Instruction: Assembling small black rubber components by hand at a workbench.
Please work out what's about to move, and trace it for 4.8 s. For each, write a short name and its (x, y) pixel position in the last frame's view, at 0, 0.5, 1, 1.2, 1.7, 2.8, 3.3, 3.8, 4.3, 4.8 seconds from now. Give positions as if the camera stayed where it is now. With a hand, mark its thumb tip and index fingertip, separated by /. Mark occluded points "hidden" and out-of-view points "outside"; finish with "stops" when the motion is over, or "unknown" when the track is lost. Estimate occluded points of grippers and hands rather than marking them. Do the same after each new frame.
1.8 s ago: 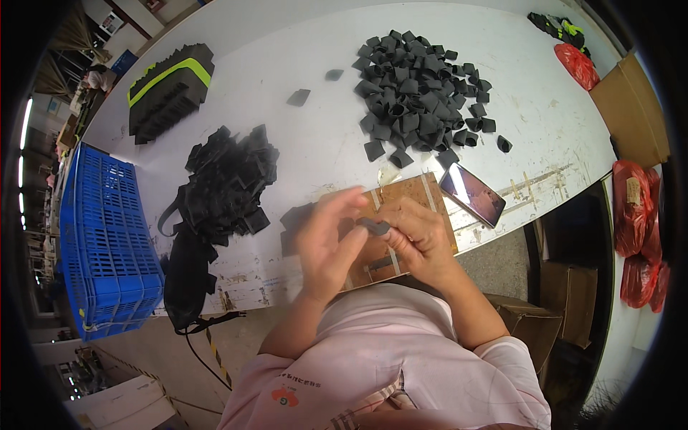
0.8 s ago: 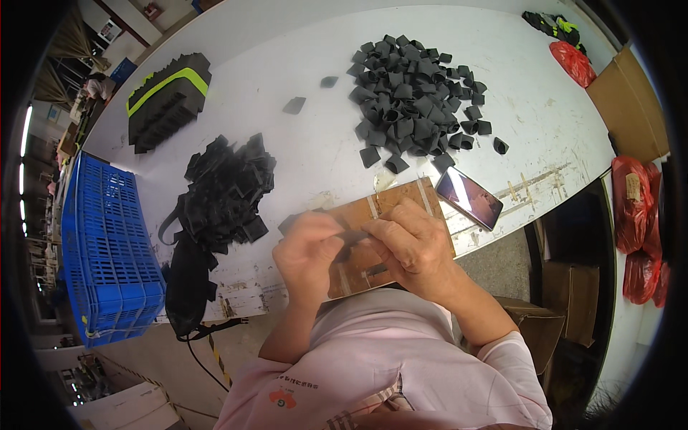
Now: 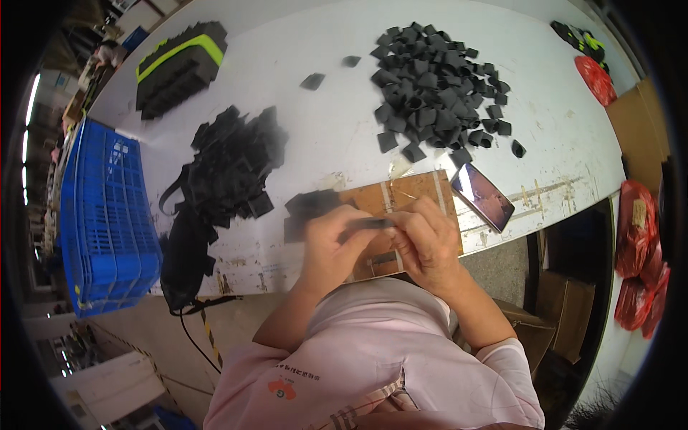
small black rubber sleeve: (367, 225) (386, 221) hidden hidden hidden hidden hidden hidden hidden hidden
small black rubber sleeve: hidden hidden hidden (300, 227) (329, 242) (364, 243) (380, 238) (385, 229) (366, 221) (369, 224)
left hand: (375, 230)/(374, 215) (366, 226)/(365, 230) (296, 227)/(291, 222) (285, 222)/(285, 220) (306, 249)/(303, 247) (352, 245)/(347, 238) (363, 235)/(361, 216) (371, 220)/(365, 187) (337, 218)/(339, 214) (365, 224)/(369, 220)
right hand: (387, 231)/(394, 224) (395, 226)/(400, 220) (399, 250)/(404, 248) (343, 266)/(351, 265) (326, 256)/(339, 240) (375, 245)/(377, 240) (393, 238)/(393, 251) (407, 204)/(408, 202) (390, 232)/(397, 219) (402, 240)/(401, 227)

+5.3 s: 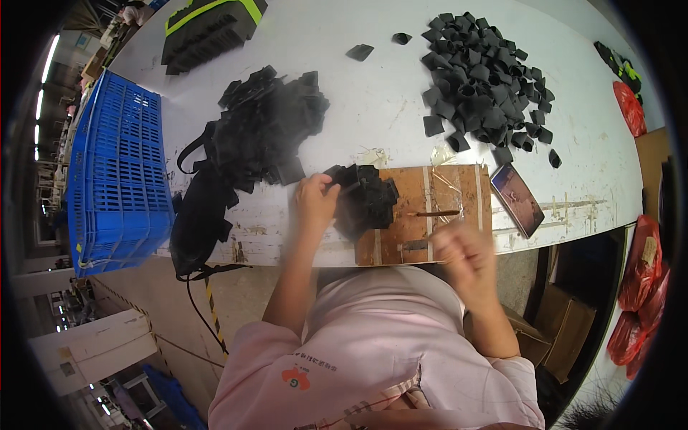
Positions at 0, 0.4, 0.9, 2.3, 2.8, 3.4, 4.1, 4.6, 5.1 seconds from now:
small black rubber sleeve: hidden hidden (354, 218) (414, 222) (423, 236) (426, 204) (429, 213) (431, 208) (478, 190)
left hand: (332, 187)/(323, 176) (352, 188)/(349, 179) (358, 196)/(361, 195) (411, 238)/(411, 234) (415, 232)/(416, 217) (407, 189)/(418, 176) (402, 194)/(409, 190) (408, 204)/(410, 192) (406, 187)/(401, 173)
right hand: (439, 239)/(436, 243) (385, 253)/(390, 251) (385, 241)/(390, 238) (423, 242)/(431, 231) (442, 240)/(440, 246) (448, 186)/(442, 209) (426, 232)/(449, 207) (444, 221)/(455, 214) (497, 201)/(492, 200)

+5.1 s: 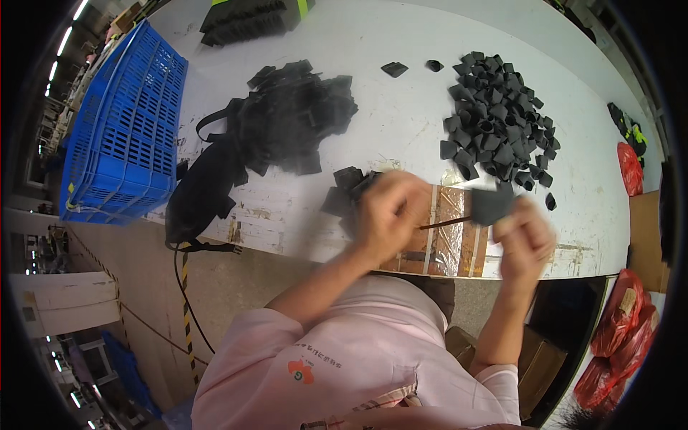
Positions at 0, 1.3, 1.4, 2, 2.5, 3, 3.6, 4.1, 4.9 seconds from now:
small black rubber sleeve: hidden (391, 218) (387, 219) (403, 239) (456, 216) (449, 215) (465, 222) (444, 212) hidden
left hand: (424, 194)/(421, 181) (379, 220)/(381, 217) (377, 220)/(379, 217) (393, 236)/(398, 220) (435, 204)/(447, 189) (433, 197)/(441, 188) (452, 216)/(465, 203) (422, 197)/(427, 195) (316, 194)/(309, 186)
right hand: (506, 216)/(501, 215) (398, 216)/(390, 222) (387, 225)/(390, 225) (407, 237)/(411, 236) (476, 198)/(466, 222) (470, 200)/(455, 220) (452, 242)/(477, 213) (454, 220)/(467, 218) (454, 241)/(448, 244)

